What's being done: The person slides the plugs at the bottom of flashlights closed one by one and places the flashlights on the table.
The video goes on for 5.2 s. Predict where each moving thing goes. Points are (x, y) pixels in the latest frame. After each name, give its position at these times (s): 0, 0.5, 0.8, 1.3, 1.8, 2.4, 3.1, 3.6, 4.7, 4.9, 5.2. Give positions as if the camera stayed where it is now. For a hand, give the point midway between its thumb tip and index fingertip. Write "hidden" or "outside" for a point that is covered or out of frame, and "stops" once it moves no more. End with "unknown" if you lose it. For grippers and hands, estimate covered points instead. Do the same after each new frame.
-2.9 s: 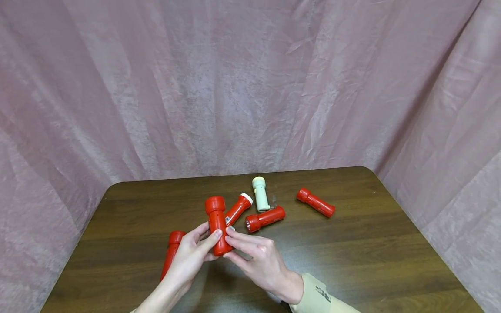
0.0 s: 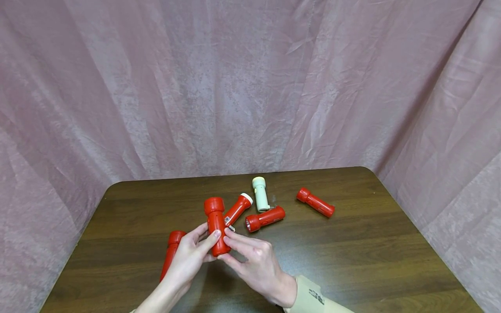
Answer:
large all-red flashlight: (217, 226) (216, 227) (215, 224) (208, 225) (205, 232) (205, 246) (206, 254) stops
left hand: (219, 225) (218, 225) (212, 221) (205, 222) (202, 230) (203, 243) (204, 252) (204, 254) (200, 254) stops
right hand: (219, 246) (217, 248) (216, 243) (209, 243) (204, 250) (206, 262) (207, 271) (208, 274) stops

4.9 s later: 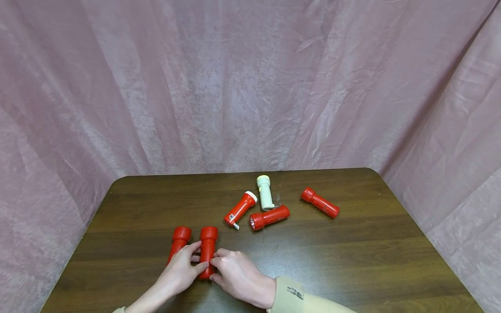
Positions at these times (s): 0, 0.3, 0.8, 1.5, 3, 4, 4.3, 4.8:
left hand: (204, 251) (203, 251) (203, 251) (203, 252) (206, 230) (225, 213) (228, 208) (235, 201)
right hand: (211, 273) (210, 272) (209, 272) (209, 271) (223, 258) (237, 254) (238, 253) (241, 249)

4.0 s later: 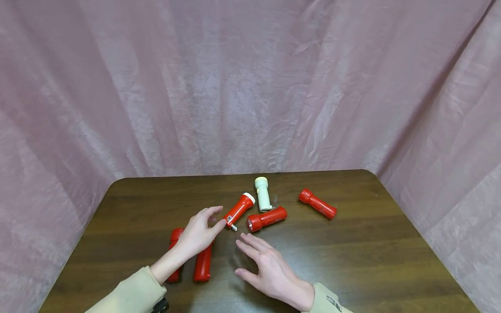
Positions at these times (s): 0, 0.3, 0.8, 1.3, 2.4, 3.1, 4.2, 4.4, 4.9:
left hand: (223, 214) (225, 209) (233, 202) (235, 205) (238, 212) (240, 208) (238, 197) (238, 198) (235, 202)
right hand: (235, 255) (236, 254) (238, 250) (241, 238) (243, 231) (250, 218) (241, 222) (240, 224) (242, 228)

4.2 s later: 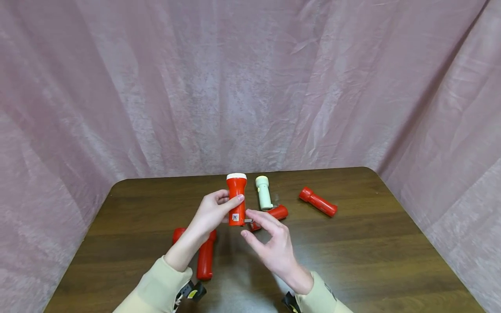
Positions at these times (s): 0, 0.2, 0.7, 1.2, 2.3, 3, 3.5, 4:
red flashlight with white rim: (236, 200) (236, 202) (236, 205) (234, 209) stops
left hand: (239, 196) (238, 197) (235, 201) (234, 204) (236, 207) stops
right hand: (242, 221) (241, 223) (242, 226) (242, 230) stops

